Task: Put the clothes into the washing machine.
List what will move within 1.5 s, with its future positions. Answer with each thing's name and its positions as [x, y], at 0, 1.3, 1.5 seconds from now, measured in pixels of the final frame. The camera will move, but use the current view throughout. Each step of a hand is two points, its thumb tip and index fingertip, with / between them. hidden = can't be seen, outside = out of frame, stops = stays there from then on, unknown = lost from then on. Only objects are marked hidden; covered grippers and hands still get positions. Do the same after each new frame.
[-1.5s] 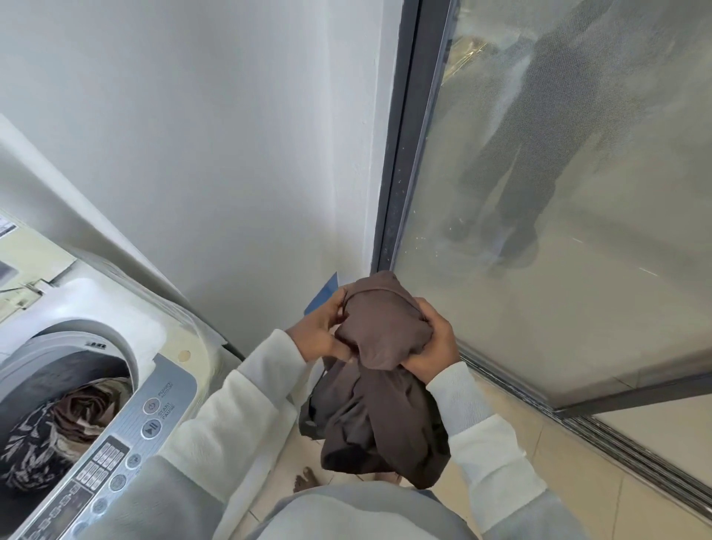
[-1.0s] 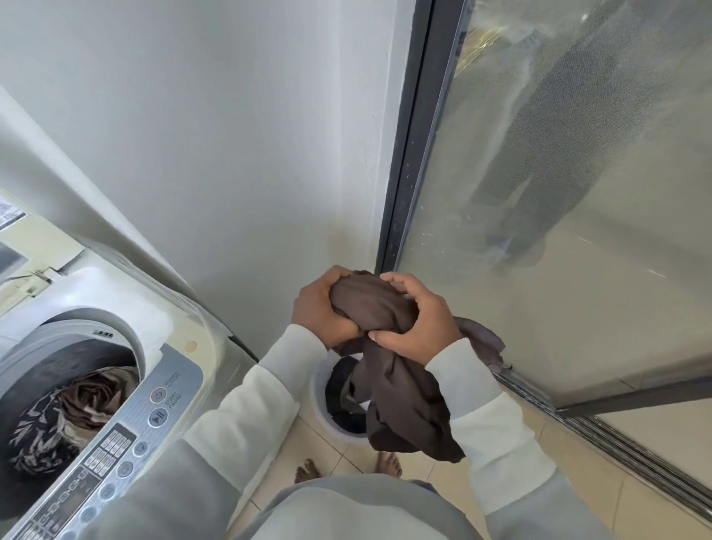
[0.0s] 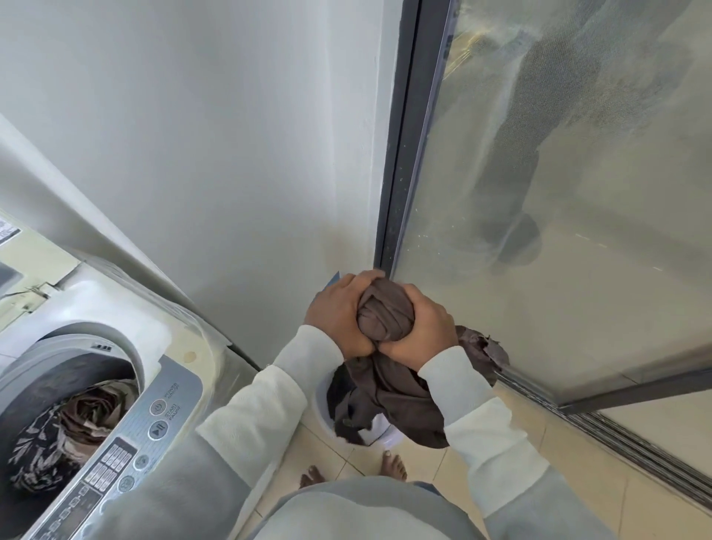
brown garment with white patch: [395, 362] [396, 308] [396, 298]

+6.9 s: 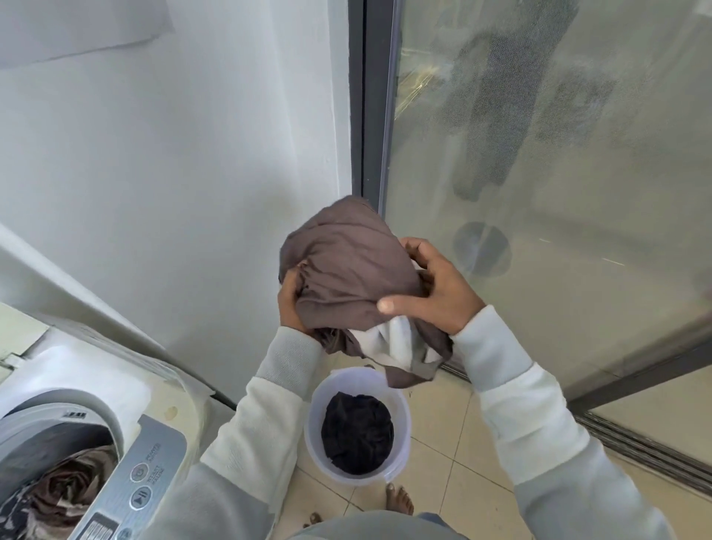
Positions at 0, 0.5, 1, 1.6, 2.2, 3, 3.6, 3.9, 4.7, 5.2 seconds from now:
brown garment with white patch: [356, 287] [339, 290] [325, 292] [81, 332] outside [9, 534] stops
black garment: [357, 432] [357, 432] [357, 432] [357, 432] [357, 432] [357, 432] [357, 432] [357, 432] [355, 422] [352, 418]

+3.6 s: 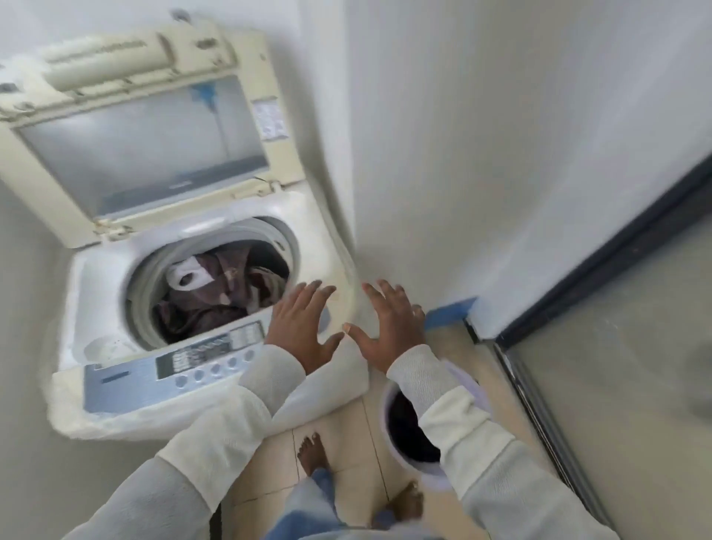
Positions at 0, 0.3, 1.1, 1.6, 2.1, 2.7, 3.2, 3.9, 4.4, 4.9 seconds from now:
black garment: [409, 429] [409, 429] [427, 412] [428, 409] [449, 424] [466, 440] [487, 435] [497, 405] [492, 426] [505, 384]
left hand: [342, 334]/[331, 289] [414, 397]/[418, 350] [413, 443]/[417, 416] [414, 443]/[421, 412] [439, 460]/[439, 428] [485, 411]/[482, 417] [513, 460]/[513, 329] [511, 400]/[527, 392] [505, 430]/[546, 336] [499, 374]/[511, 356]
right hand: [345, 323]/[364, 281] [430, 393]/[451, 366] [412, 440]/[426, 426] [423, 426]/[427, 431] [449, 433]/[453, 427] [455, 455]/[508, 393] [515, 426]/[501, 402] [482, 406]/[549, 358] [515, 385]/[521, 352] [492, 416]/[566, 341]

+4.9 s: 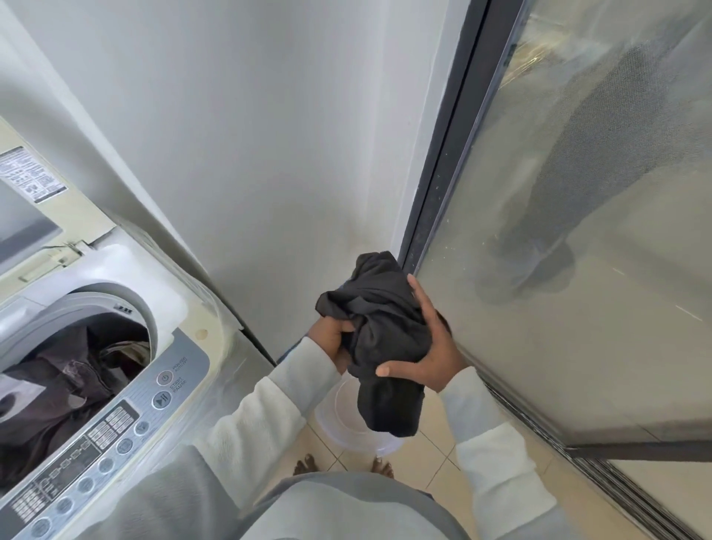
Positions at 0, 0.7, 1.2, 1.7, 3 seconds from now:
black garment: [380, 334] [389, 359] [385, 346] [391, 371] [396, 352]
left hand: [366, 328]/[371, 309] [385, 373]/[370, 288] [363, 334]/[356, 315] [377, 369]/[378, 275] [376, 334]/[372, 294]
right hand: [372, 366]/[402, 278] [367, 345]/[371, 298] [381, 379]/[403, 289] [396, 347]/[405, 311] [376, 362]/[379, 281]

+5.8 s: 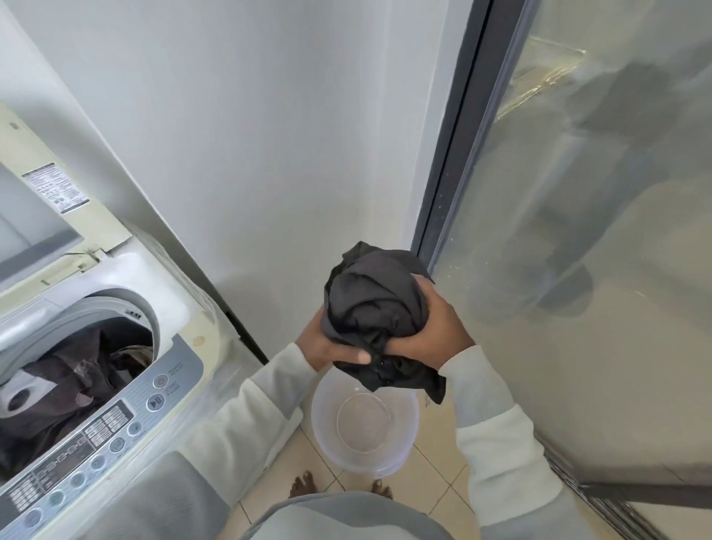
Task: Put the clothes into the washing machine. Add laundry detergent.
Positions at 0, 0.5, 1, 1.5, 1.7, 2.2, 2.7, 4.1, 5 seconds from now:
black garment: [378, 312] [324, 302] [234, 325] [36, 334] [17, 354] [1, 383] stops
left hand: [377, 347]/[376, 298] [310, 312]/[334, 279] [224, 333]/[220, 313] [10, 337]/[40, 343] outside/[30, 372] [26, 398]/[46, 411] outside [12, 345]/[22, 347] [10, 356]/[34, 372]
right hand: [373, 346]/[388, 277] [356, 309]/[371, 264] [267, 305]/[270, 286] [44, 316]/[79, 315] [33, 333]/[53, 336] [52, 362]/[77, 358] [28, 283]/[44, 316] [46, 319]/[50, 327] [48, 332]/[78, 343]

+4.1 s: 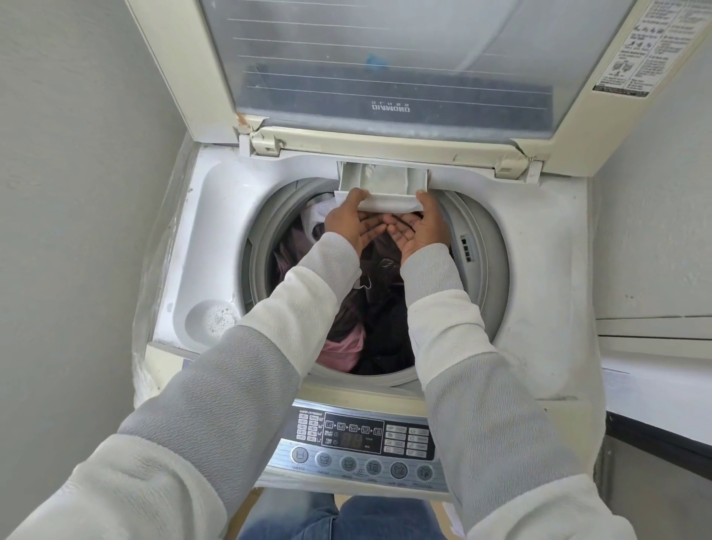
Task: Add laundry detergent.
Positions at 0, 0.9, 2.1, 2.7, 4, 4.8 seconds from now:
translucent detergent container with pink spoon: hidden hidden hidden hidden [263, 207] [278, 207]
left hand: [368, 196]/[371, 203] [364, 218]/[358, 236] unknown
right hand: [410, 193]/[404, 202] [408, 221]/[407, 240] unknown

